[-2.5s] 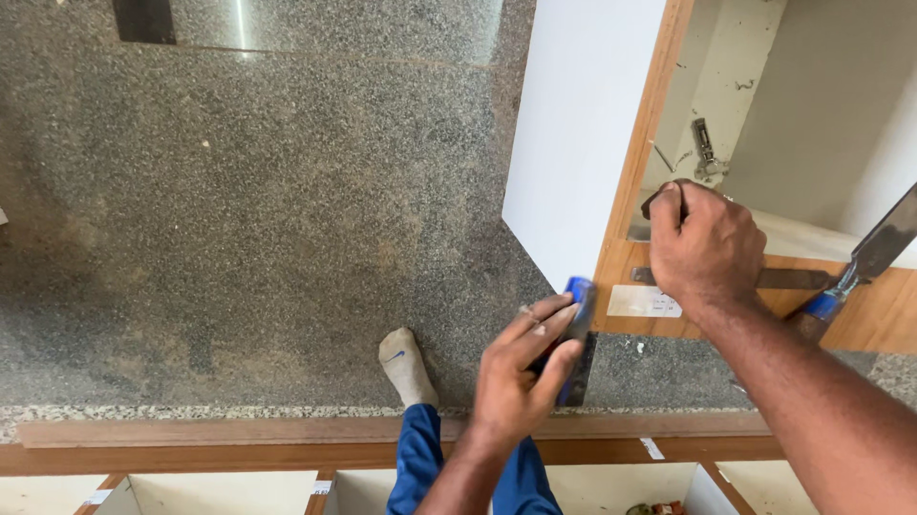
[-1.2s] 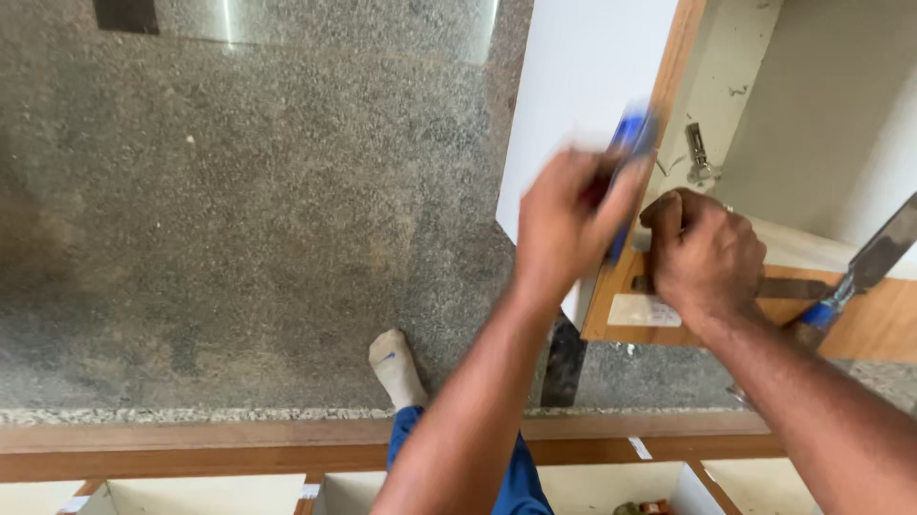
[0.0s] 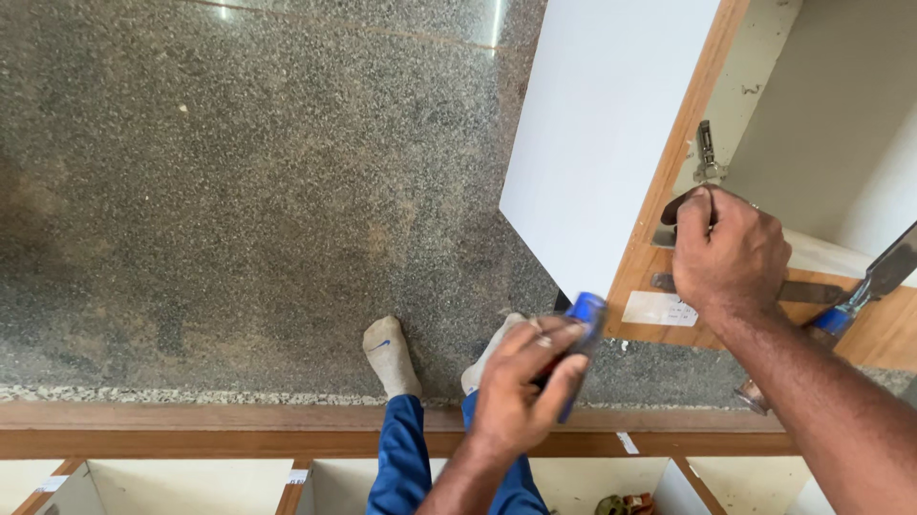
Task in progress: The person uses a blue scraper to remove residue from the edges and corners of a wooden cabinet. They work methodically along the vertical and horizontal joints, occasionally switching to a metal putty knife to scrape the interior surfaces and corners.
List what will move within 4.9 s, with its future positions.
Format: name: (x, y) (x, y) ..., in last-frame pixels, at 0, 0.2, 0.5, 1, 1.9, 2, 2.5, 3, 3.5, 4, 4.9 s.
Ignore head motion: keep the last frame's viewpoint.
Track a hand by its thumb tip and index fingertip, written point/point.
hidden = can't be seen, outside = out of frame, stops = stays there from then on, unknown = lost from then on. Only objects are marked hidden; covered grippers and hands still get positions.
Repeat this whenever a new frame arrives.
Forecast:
small blue hand plane (scraper): (576, 343) (587, 328) (602, 290) (666, 126) (674, 59) (681, 73) outside outside (640, 224) (649, 178) outside
left hand: (577, 365)/(572, 336) (595, 354)/(588, 330) (615, 295)/(606, 270) (678, 137)/(662, 125) (695, 62)/(667, 68) (692, 82)/(667, 82) outside outside (656, 207)/(644, 187) (679, 137)/(670, 115) outside
right hand: (698, 199)/(689, 229) (697, 197)/(680, 218) (698, 198)/(685, 213) (697, 196)/(674, 221) (686, 201)/(663, 227) (690, 195)/(669, 213) (700, 199)/(681, 219) (678, 201)/(665, 222) (682, 209)/(674, 223) (684, 193)/(671, 211) (686, 203)/(667, 228)

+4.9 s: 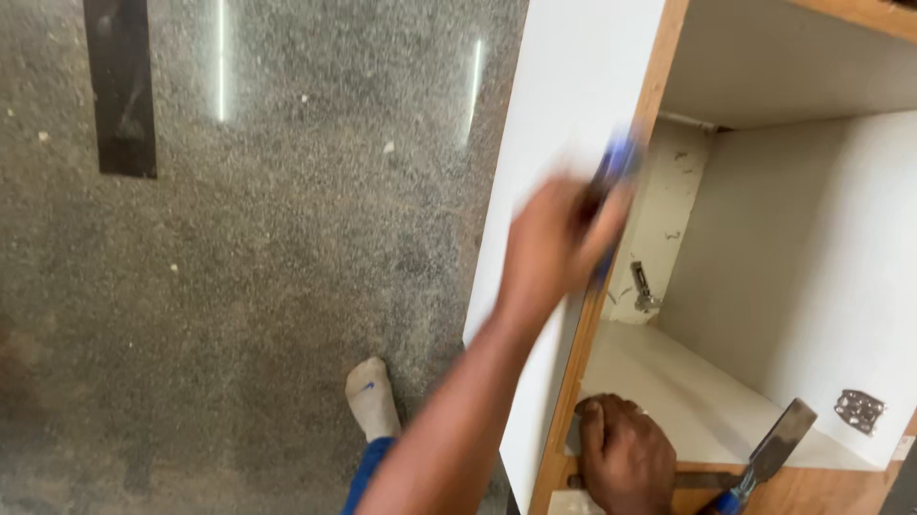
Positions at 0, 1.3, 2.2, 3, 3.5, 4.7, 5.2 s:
small blue hand plane (scraper): (608, 197) (569, 284) (570, 310) (433, 462) (458, 490) outside (504, 408)
left hand: (623, 209)/(593, 225) (592, 261)/(577, 263) (588, 298)/(577, 280) (439, 442)/(432, 434) (465, 492)/(456, 471) outside/(433, 495) (509, 423)/(501, 396)
right hand: (593, 401)/(584, 413) (590, 400)/(582, 405) (594, 404)/(584, 404) (572, 403)/(597, 357) (583, 252)/(670, 153) (530, 408)/(606, 331) (649, 24)/outside

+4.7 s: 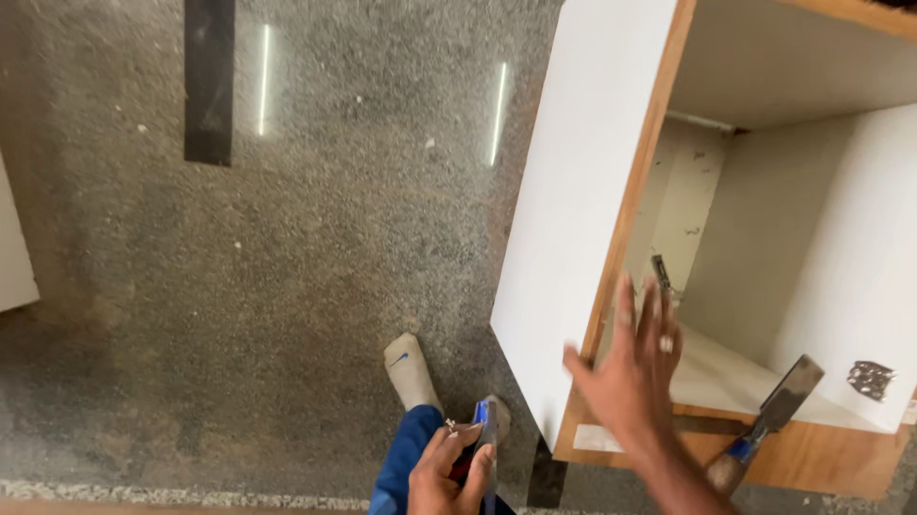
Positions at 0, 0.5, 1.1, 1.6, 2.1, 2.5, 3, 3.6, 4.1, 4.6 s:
small blue hand plane (scraper): (483, 446) (539, 354) (645, 69) outside outside (469, 295) (443, 362) (479, 499) (479, 464) (645, 486)
left hand: (485, 449)/(475, 429) (543, 366)/(535, 345) (654, 72)/(643, 67) outside outside (466, 271)/(460, 275) (451, 351)/(436, 337) (491, 488)/(476, 464) (489, 466)/(473, 441) (654, 484)/(637, 459)
right hand: (562, 351)/(629, 278) (664, 25)/outside outside outside outside outside (595, 231)/(673, 154) (625, 468)/(714, 431) (847, 456)/(885, 461) (866, 431)/(858, 429)

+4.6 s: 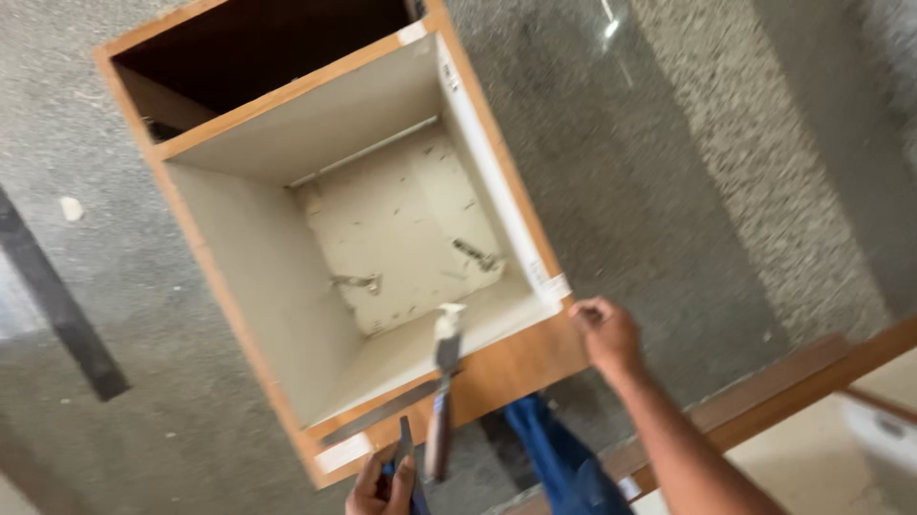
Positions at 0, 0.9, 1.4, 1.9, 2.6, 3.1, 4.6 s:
small blue hand plane (scraper): (404, 465) (650, 411) (664, 355) (606, 338) (589, 316) (584, 299) (612, 351)
left hand: (407, 460)/(396, 447) (635, 403)/(641, 393) (589, 327)/(557, 301) (540, 288)/(527, 296) (535, 286)/(524, 295) stops
right hand: (573, 311)/(577, 310) (681, 374)/(625, 389) (677, 327)/(653, 341) (604, 321)/(591, 313) (598, 315)/(599, 324) (591, 296)/(589, 302) (606, 327)/(601, 329)

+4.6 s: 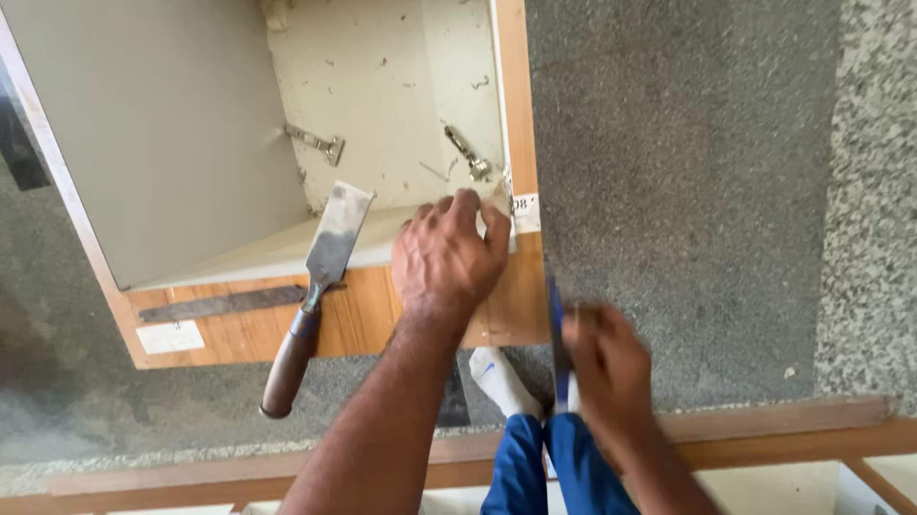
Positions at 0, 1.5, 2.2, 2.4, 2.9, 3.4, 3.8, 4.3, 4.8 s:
small blue hand plane (scraper): (562, 343) (566, 231) (562, 366) (556, 264) (558, 311) (555, 292) (556, 293) (555, 320) (562, 375)
left hand: (486, 203)/(470, 218) (491, 202)/(478, 201) (483, 199)/(471, 209) (484, 203)/(472, 213) (484, 202)/(470, 204) (483, 194)/(470, 205) (487, 192)/(473, 200) (484, 202)/(472, 215) (482, 204)/(470, 213)
right hand: (568, 306)/(561, 305) (572, 235)/(572, 249) (567, 339)/(572, 351) (564, 264)/(565, 271) (565, 299)/(563, 298) (563, 289)/(559, 297) (564, 287)/(560, 299) (567, 302)/(567, 319) (561, 338)/(556, 326)

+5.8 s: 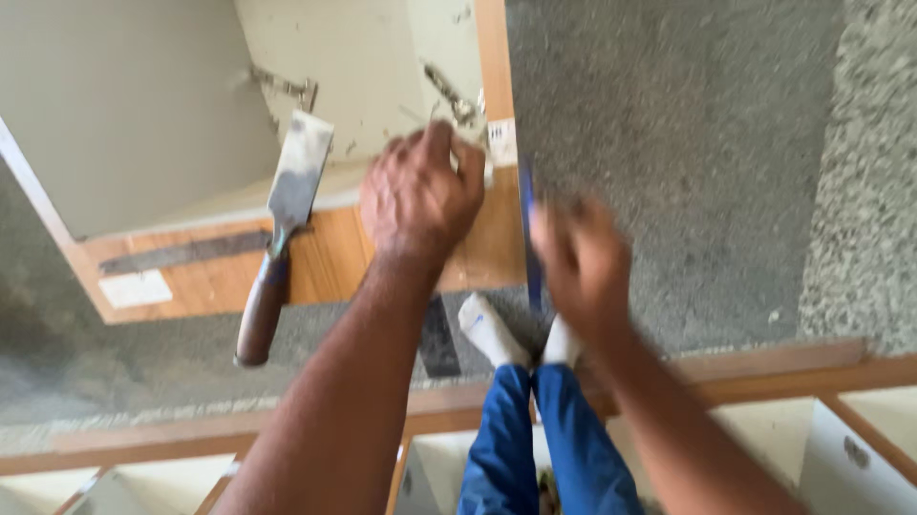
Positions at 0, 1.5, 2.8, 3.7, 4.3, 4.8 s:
small blue hand plane (scraper): (534, 233) (548, 184) (549, 333) (543, 272) (543, 227) (526, 144)
left hand: (457, 141)/(445, 150) (459, 145)/(445, 153) (463, 128)/(450, 127) (465, 127)/(450, 113) (464, 127)/(448, 110) (464, 134)/(448, 119)
right hand: (540, 211)/(540, 218) (570, 149)/(556, 169) (542, 293)/(540, 283) (546, 267)/(554, 287) (554, 213)/(560, 241) (539, 123)/(555, 161)

